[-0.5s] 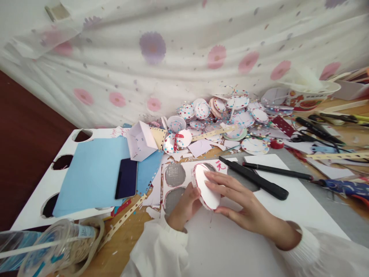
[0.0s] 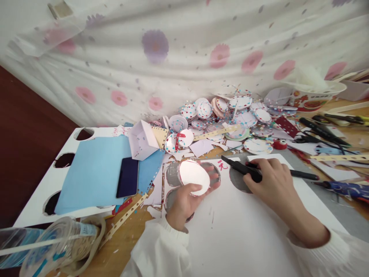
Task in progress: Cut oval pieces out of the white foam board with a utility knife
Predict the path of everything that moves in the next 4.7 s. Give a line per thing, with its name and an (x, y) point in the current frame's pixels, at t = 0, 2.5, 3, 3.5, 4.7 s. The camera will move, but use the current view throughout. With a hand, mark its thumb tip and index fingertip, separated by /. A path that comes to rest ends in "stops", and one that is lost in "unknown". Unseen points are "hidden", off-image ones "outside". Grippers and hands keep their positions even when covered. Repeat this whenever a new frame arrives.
stack of white foam ovals: (194, 178) (207, 187) (209, 189) (210, 190) (200, 181)
black utility knife: (255, 175) (245, 178) (234, 189) (238, 185) (271, 161)
left hand: (199, 186)/(202, 164) (217, 207)/(222, 187) unknown
right hand: (248, 172)/(249, 164) (234, 181)/(237, 172) (224, 192)/(225, 181) (227, 187)/(230, 178) (249, 164)/(257, 164)

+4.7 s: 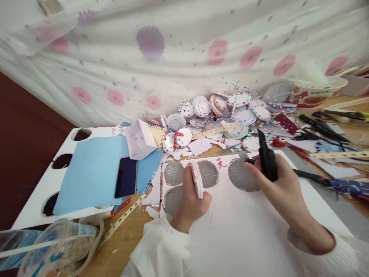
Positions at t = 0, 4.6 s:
stack of white foam ovals: (197, 180) (203, 186)
black utility knife: (268, 160) (243, 178)
left hand: (207, 196)/(201, 171) (205, 184)/(208, 169)
right hand: (246, 163)/(254, 162) (231, 177)/(236, 175)

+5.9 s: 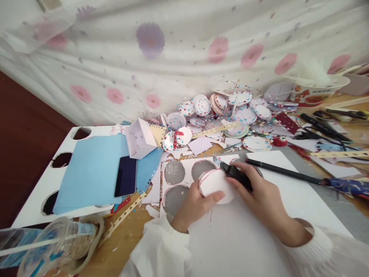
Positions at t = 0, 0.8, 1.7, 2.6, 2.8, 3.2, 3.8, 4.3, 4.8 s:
stack of white foam ovals: (216, 187) (214, 184) (213, 184) (212, 186) (212, 186) (211, 188) (221, 205) (208, 190) (208, 185)
black utility knife: (241, 178) (234, 197) (234, 191) (233, 189) (237, 189) (241, 180) (233, 186) (233, 187) (230, 199)
left hand: (225, 192)/(219, 176) (213, 199)/(213, 195) (212, 193)/(215, 189) (217, 187)/(219, 178) (219, 188)/(218, 178) (214, 187)/(209, 177) (223, 205)/(226, 193) (211, 192)/(211, 194) (211, 198)/(207, 199)
right hand: (230, 178)/(233, 168) (223, 199)/(214, 189) (222, 192)/(215, 181) (222, 188)/(217, 177) (223, 187)/(218, 176) (231, 175)/(229, 166) (225, 186)/(221, 174) (224, 189)/(219, 176) (221, 204)/(210, 193)

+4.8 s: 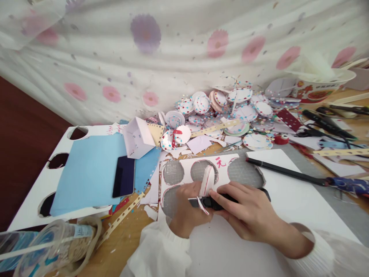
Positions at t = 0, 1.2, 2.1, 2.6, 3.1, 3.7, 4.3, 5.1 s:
stack of white foam ovals: (207, 185) (207, 184) (204, 188) (213, 189) (210, 194) (212, 186) stops
black utility knife: (229, 200) (233, 194) (238, 183) (232, 206) (243, 186) (235, 198) (242, 196) (239, 189)
right hand: (220, 205)/(209, 194) (225, 197)/(216, 186) (230, 184)/(225, 173) (223, 195)/(221, 197) (227, 180)/(228, 172) (217, 200)/(219, 193) (221, 197)/(224, 190) (226, 190)/(227, 183)

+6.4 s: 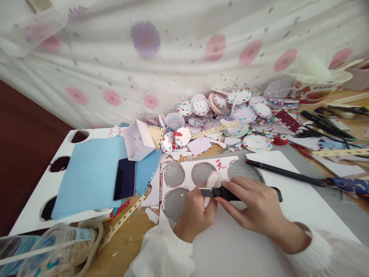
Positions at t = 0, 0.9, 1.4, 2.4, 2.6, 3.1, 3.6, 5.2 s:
stack of white foam ovals: (212, 187) (215, 196) (215, 190) (205, 197) (201, 199) (211, 197) (211, 198) hidden
black utility knife: (239, 194) (234, 198) (237, 199) (251, 175) (250, 176) (262, 193) (244, 203) (253, 189)
left hand: (214, 196)/(218, 193) (224, 208)/(224, 188) (217, 203)/(217, 203) (196, 198)/(218, 178) (197, 207)/(212, 180) (229, 211)/(218, 179) (227, 208)/(219, 178) unknown
right hand: (219, 196)/(223, 189) (220, 200)/(221, 192) (220, 200)/(223, 195) (234, 172)/(239, 167) (231, 172)/(237, 165) (236, 170)/(236, 179) (221, 203)/(228, 196) (239, 174)/(244, 176)

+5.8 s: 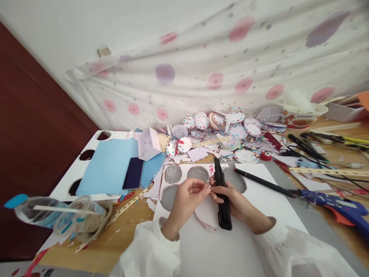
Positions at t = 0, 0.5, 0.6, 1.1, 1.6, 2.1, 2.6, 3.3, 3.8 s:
stack of white foam ovals: (206, 212) (206, 212) (206, 212) (206, 212) (202, 192) (196, 194) stops
black utility knife: (221, 195) (231, 187) (237, 183) (234, 186) (235, 183) (229, 184) (232, 178) (222, 194) (221, 194)
left hand: (212, 189)/(205, 186) (204, 187)/(196, 183) (186, 195)/(182, 192) (163, 223)/(162, 207) (207, 204)/(211, 177) (197, 209)/(203, 179) (202, 203)/(195, 175) (199, 204)/(198, 178) (198, 205)/(199, 180)
right hand: (210, 187)/(211, 184) (221, 181)/(223, 176) (228, 176)/(231, 172) (230, 176)/(234, 175) (231, 171)/(236, 174) (228, 166)/(226, 175) (222, 172)/(223, 178) (207, 200)/(214, 199) (207, 198)/(214, 197)

